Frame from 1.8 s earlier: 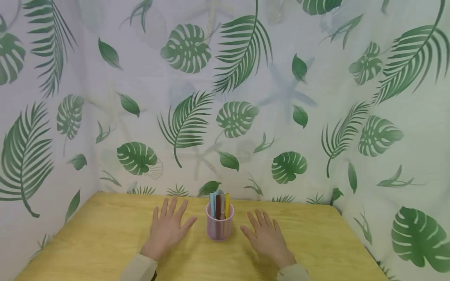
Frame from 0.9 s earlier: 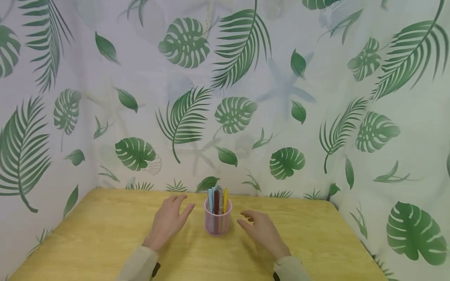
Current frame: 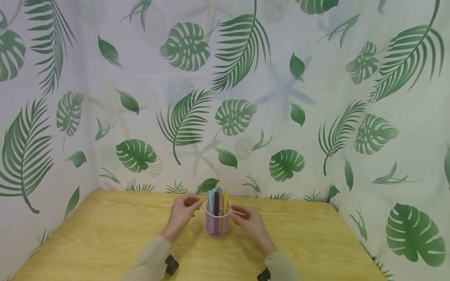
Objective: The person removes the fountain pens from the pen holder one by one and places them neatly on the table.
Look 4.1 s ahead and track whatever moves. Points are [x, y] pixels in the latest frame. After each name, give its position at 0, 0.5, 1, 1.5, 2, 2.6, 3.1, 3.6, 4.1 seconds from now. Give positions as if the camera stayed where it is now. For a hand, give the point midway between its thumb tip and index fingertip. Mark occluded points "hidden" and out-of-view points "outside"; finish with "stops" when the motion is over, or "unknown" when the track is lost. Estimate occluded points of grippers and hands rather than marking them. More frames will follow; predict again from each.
light blue fountain pen: [211, 208] [211, 208] [211, 208] [212, 208] [213, 209] [209, 200] [202, 193] [195, 200] [191, 209]
left hand: [210, 195] [214, 190] [218, 188] [221, 188] [221, 189] [215, 178] [203, 168] [202, 176] [202, 183]

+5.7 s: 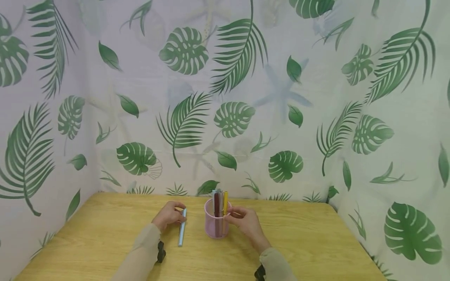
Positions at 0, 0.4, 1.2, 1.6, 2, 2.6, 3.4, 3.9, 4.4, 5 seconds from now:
left hand: [196, 208] [196, 209] [195, 209] [194, 208] [192, 203] [203, 197] [216, 192] [221, 190] stops

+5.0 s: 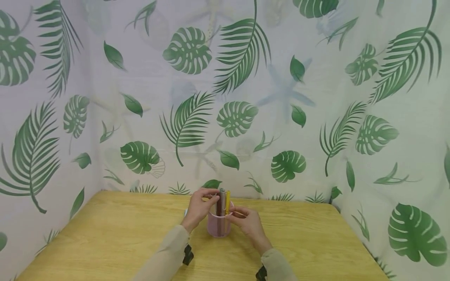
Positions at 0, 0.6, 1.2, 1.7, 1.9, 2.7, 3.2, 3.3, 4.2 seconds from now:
dark red fountain pen: [219, 211] [219, 211] [219, 211] [219, 211] [219, 211] [216, 207] [213, 200] [211, 198] [201, 195]
left hand: [227, 190] [227, 191] [227, 192] [226, 193] [225, 193] [219, 183] [217, 178] [216, 177] [207, 171]

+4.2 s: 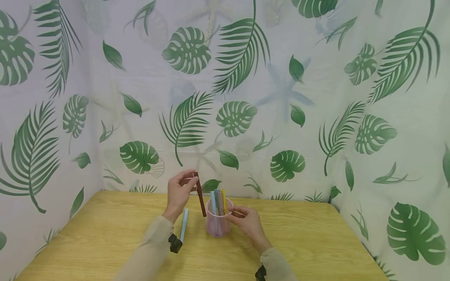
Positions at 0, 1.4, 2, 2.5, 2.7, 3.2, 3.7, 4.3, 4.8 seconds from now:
dark red fountain pen: [200, 194] [186, 215] [180, 221] [174, 224] [173, 225] [174, 225] [176, 225] [177, 221] [177, 221]
left hand: [206, 171] [197, 189] [191, 197] [187, 202] [187, 202] [188, 204] [188, 205] [188, 205] [190, 196]

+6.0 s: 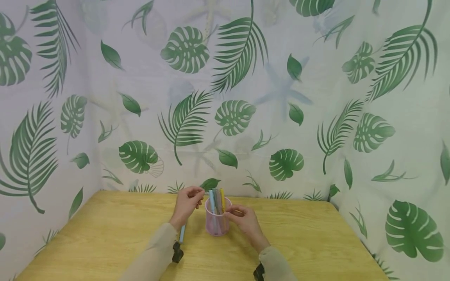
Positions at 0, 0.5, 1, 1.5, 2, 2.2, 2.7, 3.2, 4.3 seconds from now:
pale pink fountain pen: [218, 207] [218, 207] [218, 207] [218, 208] [217, 208] [217, 208] [217, 208] [213, 204] [197, 194]
left hand: [214, 187] [224, 187] [226, 187] [225, 189] [222, 192] [223, 192] [226, 192] [220, 184] [200, 170]

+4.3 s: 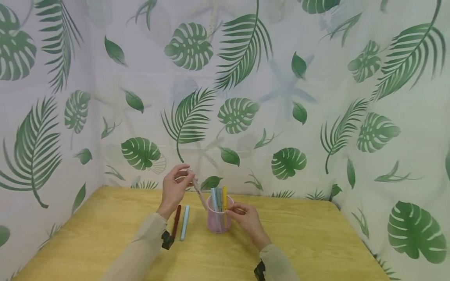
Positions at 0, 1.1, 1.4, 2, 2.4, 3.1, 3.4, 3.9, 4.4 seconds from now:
pale pink fountain pen: [199, 192] [181, 200] [176, 205] [172, 212] [170, 216] [167, 221] stops
left hand: [203, 168] [192, 177] [188, 180] [187, 187] [185, 194] [182, 201] stops

